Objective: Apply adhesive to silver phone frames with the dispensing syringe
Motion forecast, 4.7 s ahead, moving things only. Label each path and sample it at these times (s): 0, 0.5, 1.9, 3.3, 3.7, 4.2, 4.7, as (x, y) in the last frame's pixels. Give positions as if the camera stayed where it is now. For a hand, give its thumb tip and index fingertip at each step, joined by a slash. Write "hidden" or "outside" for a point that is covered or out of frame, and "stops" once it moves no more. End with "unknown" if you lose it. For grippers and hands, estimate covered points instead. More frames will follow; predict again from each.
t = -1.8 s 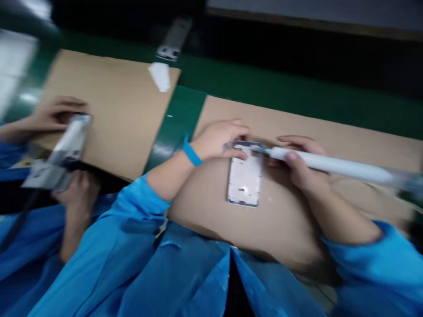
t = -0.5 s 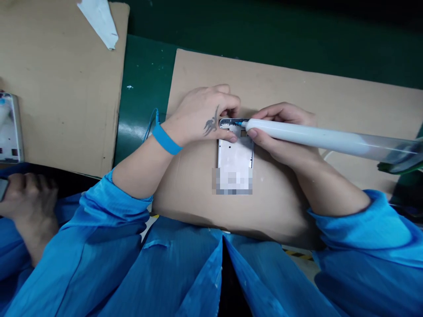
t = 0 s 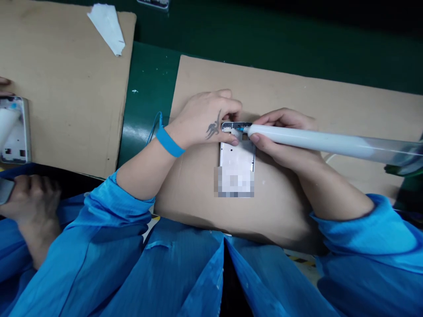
white adhesive dispensing syringe: (329, 144) (329, 143) (332, 144) (321, 143) (323, 144) (328, 144) (332, 163)
left hand: (235, 143)/(232, 125) (234, 141)/(231, 126) (235, 145)/(230, 129) (232, 143)/(228, 130) (231, 142)/(229, 130) (236, 143)/(230, 130) (234, 124)/(231, 111)
right hand: (244, 135)/(253, 128) (245, 136)/(253, 128) (247, 135)/(257, 130) (246, 133)/(254, 128) (241, 135)/(251, 128) (244, 133)/(254, 128) (269, 135)/(269, 119)

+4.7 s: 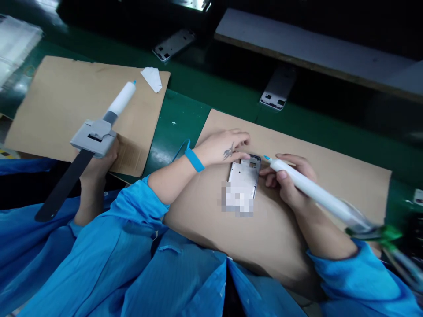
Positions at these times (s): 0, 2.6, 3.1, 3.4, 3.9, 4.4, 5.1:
white adhesive dispensing syringe: (321, 197) (267, 196) (339, 180) (323, 181) (322, 174) (328, 184) (316, 184)
silver phone frame: (243, 183) hidden outside outside outside hidden hidden
silver phone frame: (278, 88) (242, 198) (256, 183) (282, 183) (291, 182) (264, 183) (260, 180)
left hand: (247, 157)/(245, 148) (240, 164)/(237, 144) (247, 167)/(242, 149) (257, 168)/(245, 153) (258, 161)/(245, 149) (255, 173)/(244, 154) (250, 173)/(246, 156)
right hand: (274, 169)/(274, 158) (250, 185)/(249, 171) (290, 159)/(274, 151) (267, 162)/(264, 155) (277, 159)/(272, 154) (263, 165)/(268, 161) (257, 165)/(263, 158)

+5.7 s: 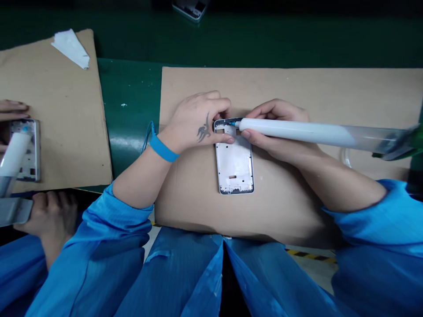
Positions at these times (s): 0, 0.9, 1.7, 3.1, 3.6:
white adhesive dispensing syringe: (319, 133) (324, 132) (322, 131) (330, 127) (326, 130)
left hand: (231, 142)/(225, 122) (233, 143)/(225, 123) (235, 143)/(226, 124) (237, 143)/(225, 122) (239, 147)/(223, 123)
right hand: (237, 132)/(245, 120) (237, 134)/(246, 123) (239, 132)/(251, 123) (241, 129)/(254, 121) (241, 128)/(250, 120)

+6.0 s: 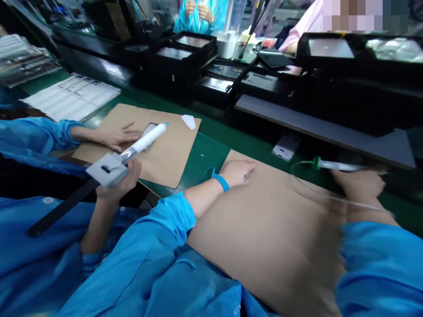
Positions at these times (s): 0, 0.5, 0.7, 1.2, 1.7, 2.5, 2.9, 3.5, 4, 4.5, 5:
white adhesive dispensing syringe: (337, 166) (328, 226) (283, 237) (302, 224) (322, 208) (350, 205) (339, 214) (334, 215) stops
silver phone frame: (312, 175) (296, 197) (253, 213) (269, 223) (265, 231) (271, 207) stops
left hand: (249, 174)/(251, 176) (249, 165)/(256, 162) (272, 196)/(269, 183) (270, 208)/(265, 184) (266, 214)/(264, 199) (271, 200)/(264, 186) (273, 197)/(268, 187) stops
right hand: (315, 168)/(356, 161) (307, 211)/(324, 209) (273, 226)/(269, 213) (274, 219)/(280, 202) (302, 191)/(294, 188) (296, 189)/(283, 192) (282, 193)/(283, 191) (275, 194)/(281, 192) stops

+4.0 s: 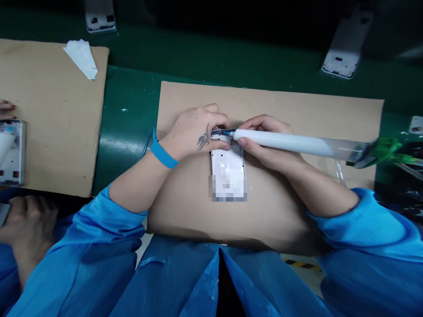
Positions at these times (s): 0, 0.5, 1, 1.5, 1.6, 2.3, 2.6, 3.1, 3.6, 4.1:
white adhesive dispensing syringe: (305, 144) (305, 143) (306, 143) (309, 142) (309, 142) (313, 140) (315, 139) (315, 138) (311, 139) (305, 142)
right hand: (232, 141)/(240, 133) (232, 142)/(240, 134) (233, 143)/(239, 135) (234, 141)/(241, 134) (234, 141)/(241, 134) (235, 139)/(245, 134) (237, 138)/(246, 135) (238, 136)/(247, 134) (239, 133)/(248, 133) (234, 137)/(243, 133)

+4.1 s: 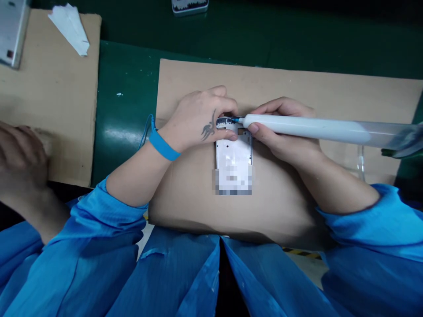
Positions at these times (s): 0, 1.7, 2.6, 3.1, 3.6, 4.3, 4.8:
white adhesive dispensing syringe: (327, 129) (222, 8) (275, 151) (375, 110) (337, 127) (326, 127) (324, 125)
silver phone frame: (234, 156) (418, 19) (418, 19) (418, 19) (418, 19) (418, 19) hidden
silver phone frame: (190, 5) outside (230, 147) (229, 157) (232, 155) stops
left hand: (238, 137)/(233, 122) (196, 90)/(201, 94) (222, 111)/(222, 96) (231, 149)/(218, 120) (234, 148)/(233, 120) (237, 147)/(233, 121) (240, 148)/(233, 121)
right hand: (242, 125)/(251, 120) (216, 21)/outside (245, 147)/(247, 115) (270, 124)/(254, 116) (245, 125)/(252, 120) (241, 125)/(250, 117) (240, 125)/(252, 121)

